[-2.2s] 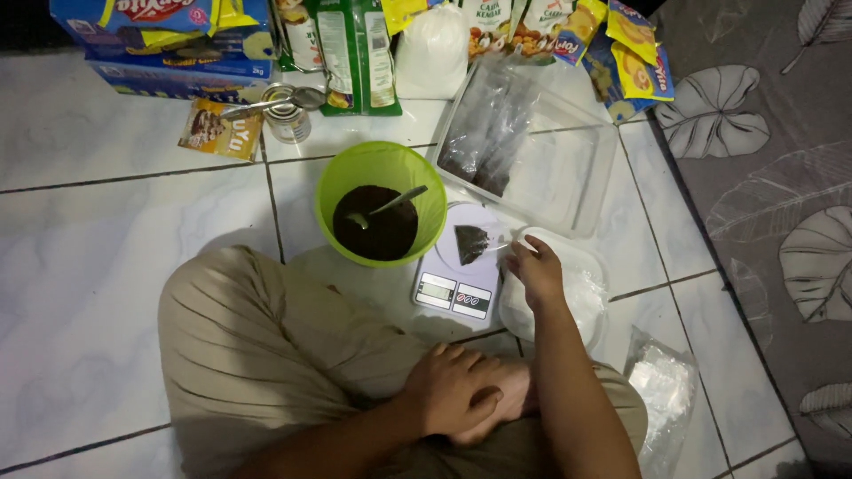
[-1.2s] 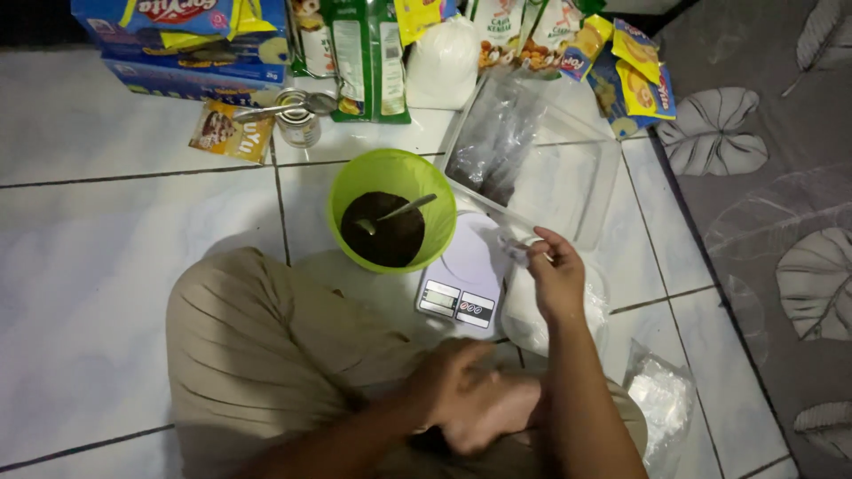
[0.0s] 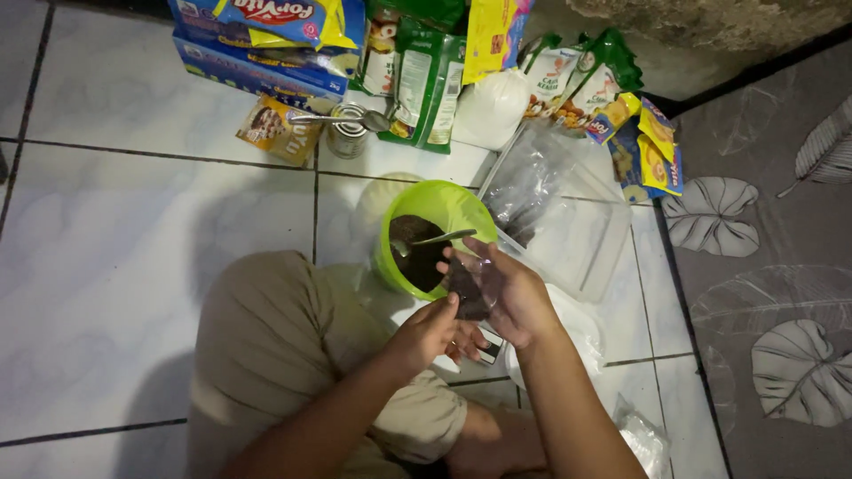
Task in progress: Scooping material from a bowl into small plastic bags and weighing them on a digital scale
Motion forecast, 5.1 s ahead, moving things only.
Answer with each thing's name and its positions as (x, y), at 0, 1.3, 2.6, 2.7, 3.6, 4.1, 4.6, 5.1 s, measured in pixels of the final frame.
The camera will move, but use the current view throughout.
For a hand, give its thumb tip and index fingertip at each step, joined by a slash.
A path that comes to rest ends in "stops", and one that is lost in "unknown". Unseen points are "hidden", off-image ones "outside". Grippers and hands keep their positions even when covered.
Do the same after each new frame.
small clear plastic bag of dark granules: (471, 286) (466, 287) (469, 300) (470, 308) (508, 297) (500, 290) stops
left hand: (455, 292)/(477, 315) (458, 294)/(477, 320) (463, 309)/(465, 292) (468, 315)/(468, 298) (500, 425)/(486, 413) (499, 425)/(482, 420) (494, 420)/(477, 412) (493, 421)/(475, 412)
right hand: (492, 245)/(464, 241) (491, 248)/(468, 241) (521, 304)/(505, 274) (520, 328)/(522, 273) (540, 296)/(535, 297) stops

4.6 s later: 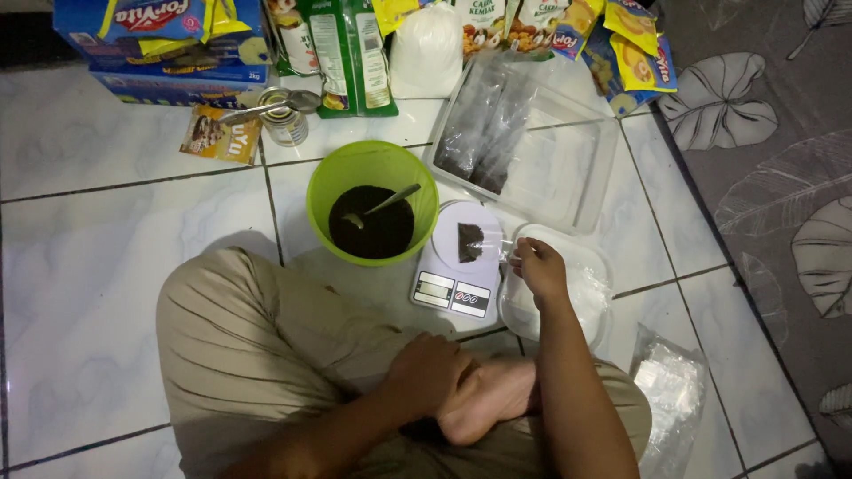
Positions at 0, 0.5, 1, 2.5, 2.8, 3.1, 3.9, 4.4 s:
small clear plastic bag of dark granules: (477, 243) (477, 243) (477, 243) (427, 243) (426, 245) (422, 244) (424, 234) (417, 266)
left hand: (478, 376)/(464, 371) (477, 377)/(461, 371) (480, 379)/(461, 372) (412, 263)/(427, 276) (414, 265)/(426, 279) (412, 265)/(423, 280) (410, 267)/(421, 269) (404, 272)/(405, 250)
right hand: (522, 239)/(517, 242) (521, 240)/(515, 244) (506, 243)/(520, 243) (407, 206)/(394, 200) (411, 207)/(402, 200) (407, 210)/(395, 199) (428, 212)/(407, 194) (422, 293)/(433, 216)

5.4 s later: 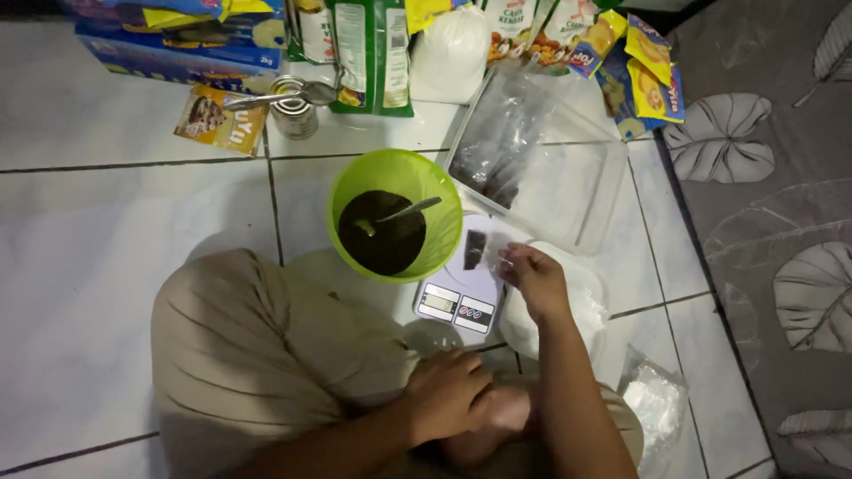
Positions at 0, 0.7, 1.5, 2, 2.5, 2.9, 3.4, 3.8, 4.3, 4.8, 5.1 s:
small clear plastic bag of dark granules: (482, 250) (487, 252) (487, 252) (487, 252) (487, 251) (533, 223) (502, 185) (507, 181) stops
small clear plastic bag: hidden hidden hidden hidden hidden hidden hidden hidden hidden (549, 298) (571, 308)
left hand: (494, 395)/(480, 386) (494, 393)/(482, 385) (494, 392)/(483, 383) (494, 392)/(483, 382) (496, 390)/(482, 382) (499, 392)/(499, 367) (499, 386)/(479, 379) (506, 381)/(479, 380) (499, 390)/(484, 378) (501, 392)/(481, 384) (498, 390)/(492, 365)
right hand: (514, 253)/(509, 259) (536, 256)/(533, 259) (534, 258)/(529, 261) (516, 257)/(526, 256) (513, 260)/(522, 251) (557, 217)/(550, 217) (519, 191)/(507, 190) (523, 183)/(510, 182) (551, 286)/(563, 284) (555, 302)/(555, 306) (583, 308)/(583, 310)

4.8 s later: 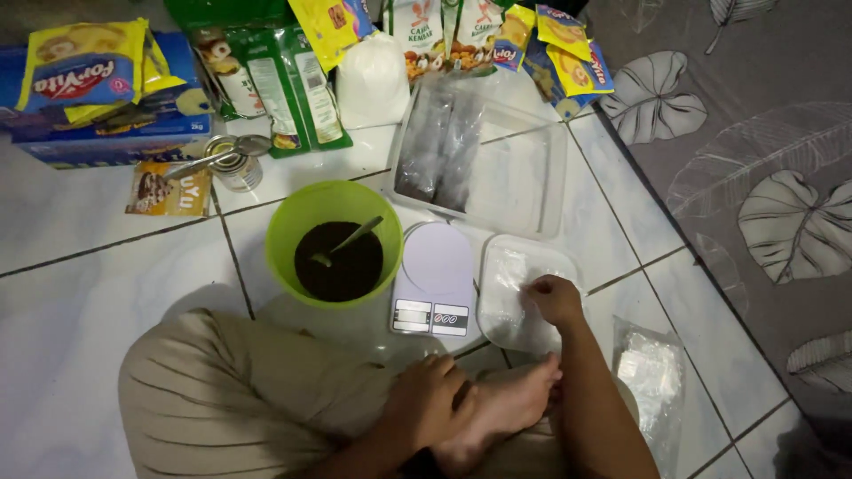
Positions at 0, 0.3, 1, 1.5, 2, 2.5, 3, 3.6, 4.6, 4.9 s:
small clear plastic bag: (522, 287) (532, 293) (430, 336) (430, 339) (439, 360) (432, 337) (440, 351) hidden (293, 268) (298, 266)
metal scooping spoon: (346, 242) (346, 242) (346, 242) (346, 242) (346, 242) (346, 242) (346, 242) (344, 245) (358, 267) (358, 259)
left hand: (476, 392)/(458, 388) (473, 390)/(465, 367) (431, 338)/(422, 324) (430, 345)/(424, 322) (438, 357)/(435, 325) (415, 327)/(398, 306) (431, 351)/(445, 348) (228, 299)/(229, 304) (268, 287)/(261, 278) (275, 286)/(269, 278)
right hand: (528, 290)/(530, 294) (544, 291)/(543, 292) (442, 335)/(444, 328) (441, 330)/(445, 326) (447, 349)/(444, 350) (456, 319)/(452, 339) (450, 338)/(437, 353) (348, 245)/(340, 239) (345, 261)/(353, 267) (349, 258)/(346, 266)

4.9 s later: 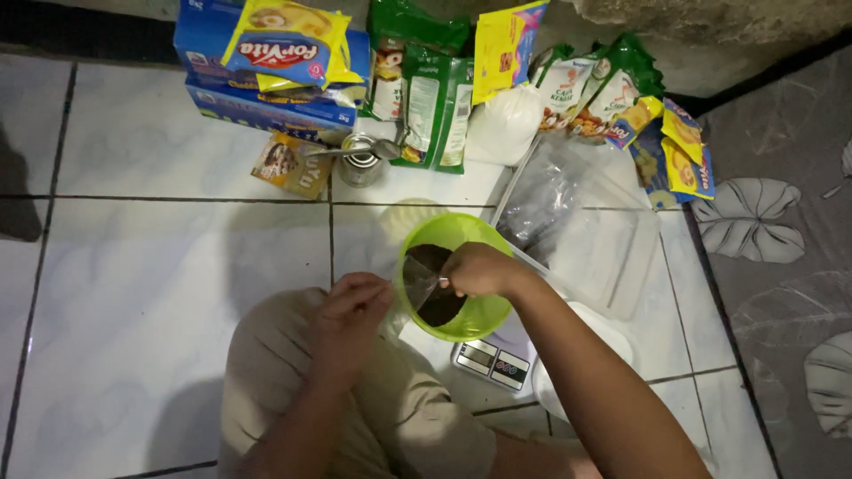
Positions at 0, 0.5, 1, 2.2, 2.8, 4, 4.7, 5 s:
small clear plastic bag: (418, 282) (428, 286) (434, 288) (423, 288) (426, 286) (442, 281) (421, 278) (440, 296)
metal scooping spoon: (443, 283) (478, 266) (484, 273) hidden (446, 279) (483, 271) (454, 260) (453, 265)
left hand: (391, 294)/(389, 285) (407, 290)/(406, 283) (418, 290)/(415, 282) (403, 291)/(400, 285) (400, 293)/(400, 287) (429, 284)/(430, 277) (395, 275)/(392, 269) (420, 317)/(427, 316)
right hand: (452, 285)/(441, 289) (503, 274)/(488, 276) (510, 274)/(506, 286) (447, 273)/(450, 274) (458, 279)/(449, 279) (510, 271)/(511, 276) (492, 267)/(489, 275) (485, 271)/(465, 261)

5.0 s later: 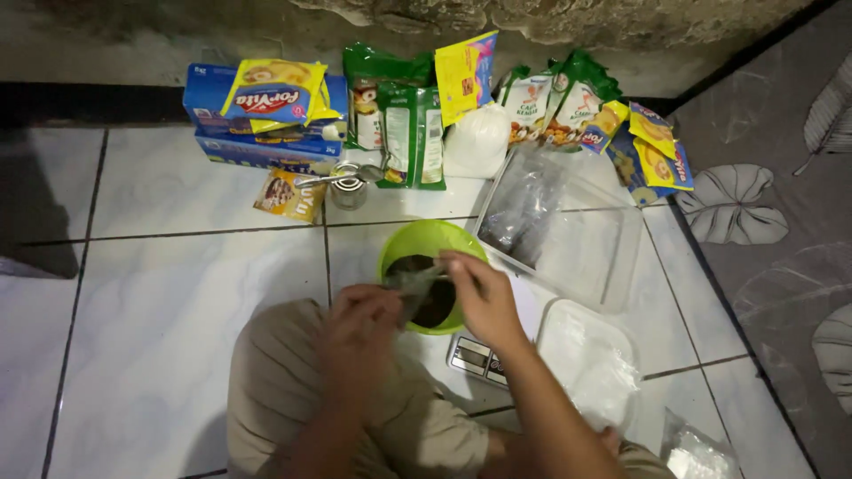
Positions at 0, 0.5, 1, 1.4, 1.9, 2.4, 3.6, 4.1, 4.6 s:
small clear plastic bag: (414, 287) (526, 380) (520, 398) (519, 391) (514, 316) (510, 305) stops
left hand: (394, 304)/(400, 304) (506, 374)/(507, 341) (513, 397)/(502, 364) (496, 378)/(492, 372) outside/(547, 436) (538, 476)/(537, 441) outside/(540, 436) (540, 477)/(540, 444) (538, 472)/(531, 441)
right hand: (453, 263)/(438, 258) (556, 359)/(540, 349) (551, 375)/(522, 361) (550, 382)/(546, 371) (543, 308)/(535, 307) (581, 317)/(579, 310) (583, 319)/(584, 312) (551, 319)/(555, 317) (537, 307)/(539, 304)

